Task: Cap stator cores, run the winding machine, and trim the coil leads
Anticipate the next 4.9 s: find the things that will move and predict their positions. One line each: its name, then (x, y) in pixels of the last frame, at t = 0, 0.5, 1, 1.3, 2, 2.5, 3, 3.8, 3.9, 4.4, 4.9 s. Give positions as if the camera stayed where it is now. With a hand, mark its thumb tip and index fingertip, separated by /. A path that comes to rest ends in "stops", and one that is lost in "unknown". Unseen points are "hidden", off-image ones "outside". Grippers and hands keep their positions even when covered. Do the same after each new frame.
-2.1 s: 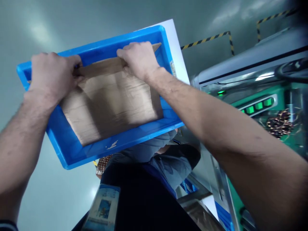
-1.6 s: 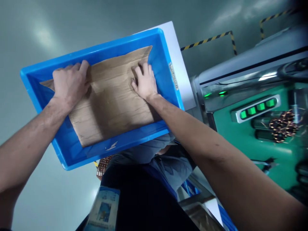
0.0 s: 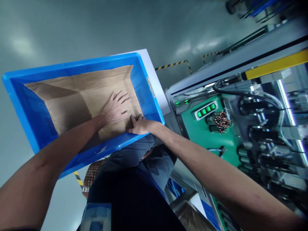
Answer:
brown cardboard liner sheet: (89, 104) (88, 108) (89, 106) (90, 104) (94, 110) (100, 109) (108, 107) (108, 106) (107, 106) (104, 110) (97, 113)
left hand: (129, 111)/(131, 98) (130, 99)/(132, 85) (126, 106)/(122, 87) (122, 123)/(118, 103) (124, 132)/(120, 112) (123, 132)/(121, 115) (123, 128)/(124, 115) (124, 130)/(126, 119) unknown
right hand: (128, 131)/(130, 123) (126, 132)/(129, 122) (127, 131)/(130, 124) (132, 125)/(133, 121) (114, 93)/(114, 80) (93, 99)/(96, 86) (58, 114)/(49, 103) (83, 143)/(69, 143) (83, 144)/(72, 145) (65, 118)/(58, 110) (95, 100)/(85, 92)

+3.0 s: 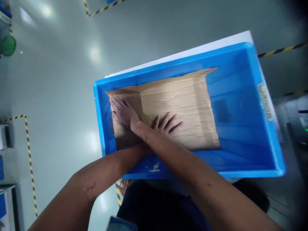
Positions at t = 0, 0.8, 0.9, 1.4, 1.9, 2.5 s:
brown cardboard liner sheet: (164, 112) (164, 111) (163, 110) (161, 115) (149, 116) (151, 118)
left hand: (177, 140)/(181, 124) (180, 144)/(184, 130) unknown
right hand: (116, 111)/(111, 100) (131, 143)/(119, 140) (130, 144)/(121, 143) (121, 116)/(117, 108) (151, 102)/(142, 93) (178, 94)/(184, 79)

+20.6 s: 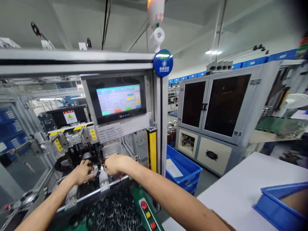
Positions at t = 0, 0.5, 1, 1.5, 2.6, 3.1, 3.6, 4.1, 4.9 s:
copper-wound stator: (94, 169) (80, 162) outside outside stops
copper-wound stator: (105, 166) outside outside outside stops
black capped stator core: hidden hidden hidden outside outside outside outside (92, 161) (96, 165)
black capped stator core: hidden hidden hidden outside hidden hidden outside (118, 155) (118, 157)
left hand: (97, 173)/(94, 173) (81, 170)/(79, 172) outside outside outside outside outside (96, 171)/(95, 162) (96, 170)/(97, 162)

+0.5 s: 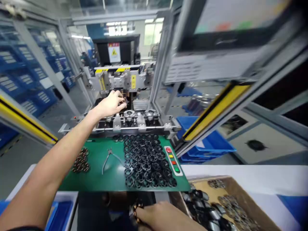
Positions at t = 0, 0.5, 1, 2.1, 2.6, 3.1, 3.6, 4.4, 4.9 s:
copper-wound stator: (123, 101) (78, 181) (81, 179) stops
copper-wound stator: (117, 146) (90, 181) (92, 177) stops
black capped stator core: hidden hidden (128, 181) (113, 187) (118, 185) (111, 180) (129, 105) (130, 110) (132, 113)
black capped stator core: hidden hidden (154, 181) hidden hidden (182, 181) (156, 106) (153, 109) (152, 109)
left hand: (125, 108)/(121, 109) (80, 185)/(79, 186) (129, 187)/(131, 181) (118, 193)/(116, 182) (126, 194)/(119, 175) (116, 179)/(116, 171) (132, 113)/(131, 107) (130, 113)/(131, 108) (130, 113)/(131, 110)

